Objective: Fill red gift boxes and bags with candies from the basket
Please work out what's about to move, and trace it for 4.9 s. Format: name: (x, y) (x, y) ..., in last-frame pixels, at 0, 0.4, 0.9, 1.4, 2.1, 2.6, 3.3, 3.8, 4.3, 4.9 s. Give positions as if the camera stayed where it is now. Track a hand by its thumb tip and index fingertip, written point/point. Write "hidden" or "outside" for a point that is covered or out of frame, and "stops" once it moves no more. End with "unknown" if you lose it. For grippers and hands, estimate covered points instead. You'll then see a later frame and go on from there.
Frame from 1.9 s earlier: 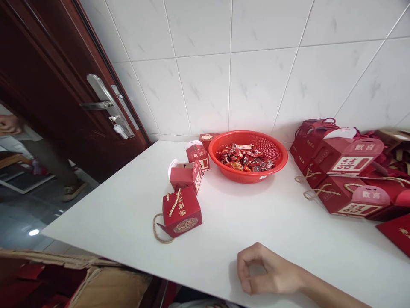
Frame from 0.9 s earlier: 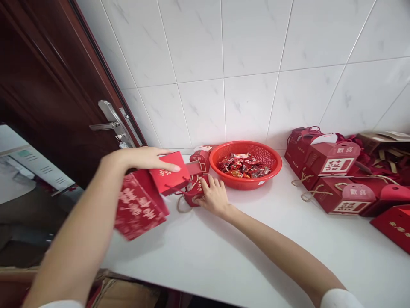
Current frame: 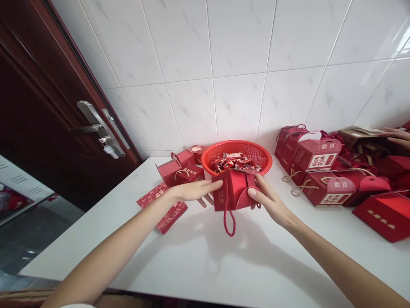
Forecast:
red gift box with red cord handles: (234, 190) (236, 216) (237, 216) (238, 212) (236, 207) (241, 214) (228, 206) stops
left hand: (225, 182)/(226, 193) (236, 198)/(238, 201) (234, 197)/(230, 203) (236, 196)/(228, 205) (233, 204)/(233, 195) (223, 216)/(234, 192) (210, 208)/(220, 182) (215, 187)/(218, 176) (235, 178)/(240, 176) (227, 172)/(233, 167)
right hand: (246, 189)/(241, 176) (244, 199)/(246, 192) (231, 212)/(232, 214) (233, 195)/(243, 205) (242, 215)/(236, 203) (251, 228)/(249, 190) (235, 215)/(236, 185) (256, 168)/(262, 173) (239, 153)/(244, 158) (241, 153)/(244, 157)

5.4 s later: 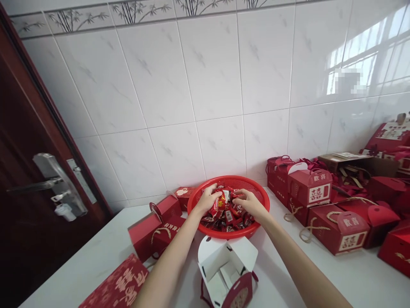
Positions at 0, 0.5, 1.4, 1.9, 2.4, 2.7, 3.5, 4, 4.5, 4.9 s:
red candy packet with yellow lettering: (222, 200) (231, 203) (240, 195) (241, 193) (243, 196) (243, 194) stops
left hand: (223, 193)/(223, 183) (229, 193)/(229, 191) (230, 198)/(221, 202) (225, 204)/(227, 201) (233, 233)/(239, 228) (233, 229)/(231, 220) (228, 194)/(227, 186) (226, 194)/(224, 184) (227, 190)/(223, 183) (231, 195)/(230, 188)
right hand: (233, 201)/(233, 196) (232, 199)/(237, 199) (241, 192)/(248, 193) (242, 191)/(248, 191) (244, 189)/(250, 190) (245, 189)/(249, 189) (243, 184)/(246, 187) (242, 192)/(249, 193) (239, 196)/(245, 192) (235, 197)/(242, 190)

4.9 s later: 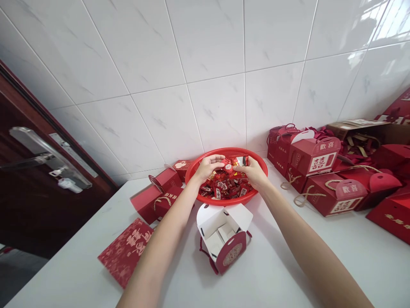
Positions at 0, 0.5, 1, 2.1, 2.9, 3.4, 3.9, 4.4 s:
red gift box with red cord handles: (224, 238) (224, 238) (224, 238) (224, 238) (224, 238) (224, 238) (225, 242) (224, 247)
red candy packet with yellow lettering: (239, 163) (244, 164) (250, 159) (236, 158) (228, 170) (227, 175) (225, 186) (218, 228)
small red candy packet with round logo: (227, 167) (232, 163) (239, 161) (221, 175) (214, 171) (214, 185) (223, 268) (223, 268)
left hand: (227, 166)/(226, 159) (230, 167)/(230, 164) (229, 179)/(232, 177) (211, 182)/(205, 167) (205, 182)/(205, 175) (206, 191)/(208, 184) (210, 233)/(208, 223) unknown
right hand: (231, 167)/(238, 161) (233, 159)/(239, 160) (240, 157)/(248, 155) (222, 171)/(228, 159) (219, 182)/(225, 162) (218, 189)/(221, 171) (219, 197)/(220, 185) (218, 229)/(212, 223)

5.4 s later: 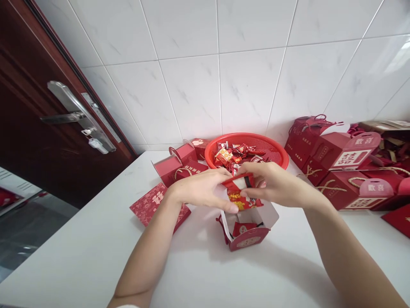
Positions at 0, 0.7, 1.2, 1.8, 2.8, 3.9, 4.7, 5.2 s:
red gift box with red cord handles: (246, 224) (246, 224) (246, 224) (246, 224) (246, 223) (239, 240) (243, 236) (248, 241)
red candy packet with yellow lettering: (242, 193) (244, 161) (234, 171) (250, 186) (241, 213) hidden hidden hidden
left hand: (239, 211)/(239, 189) (233, 151)/(234, 160) (231, 148)/(228, 160) (236, 171)/(234, 172) (227, 207)/(232, 202) (248, 221)/(241, 213) (240, 229)/(244, 215) (251, 225)/(260, 210)
right hand: (243, 192)/(236, 185) (257, 157)/(261, 159) (245, 192)/(246, 193) (251, 177)/(255, 179) (255, 213)/(241, 214) (256, 231)/(252, 214) (266, 219)/(271, 221) (283, 213)/(277, 204)

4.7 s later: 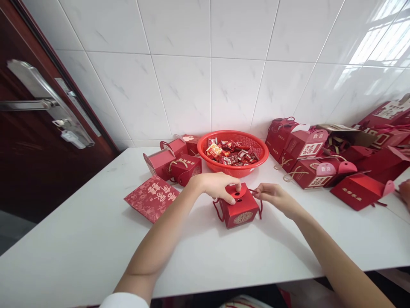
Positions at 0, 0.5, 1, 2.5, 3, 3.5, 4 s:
red gift box with red cord handles: (238, 207) (245, 204) (258, 199) (324, 154) (326, 153) (323, 152) (328, 152)
left hand: (235, 204)/(236, 195) (243, 198)/(249, 189) (274, 183)/(276, 165) (254, 164)/(256, 152) (253, 170)/(260, 158) (255, 175)/(260, 167) (254, 179)/(261, 169)
right hand: (254, 195)/(257, 198) (268, 182)/(263, 178) (254, 178)/(258, 176) (341, 127)/(339, 133) (318, 144)/(340, 138) (313, 153)/(331, 142) (320, 154)/(342, 139)

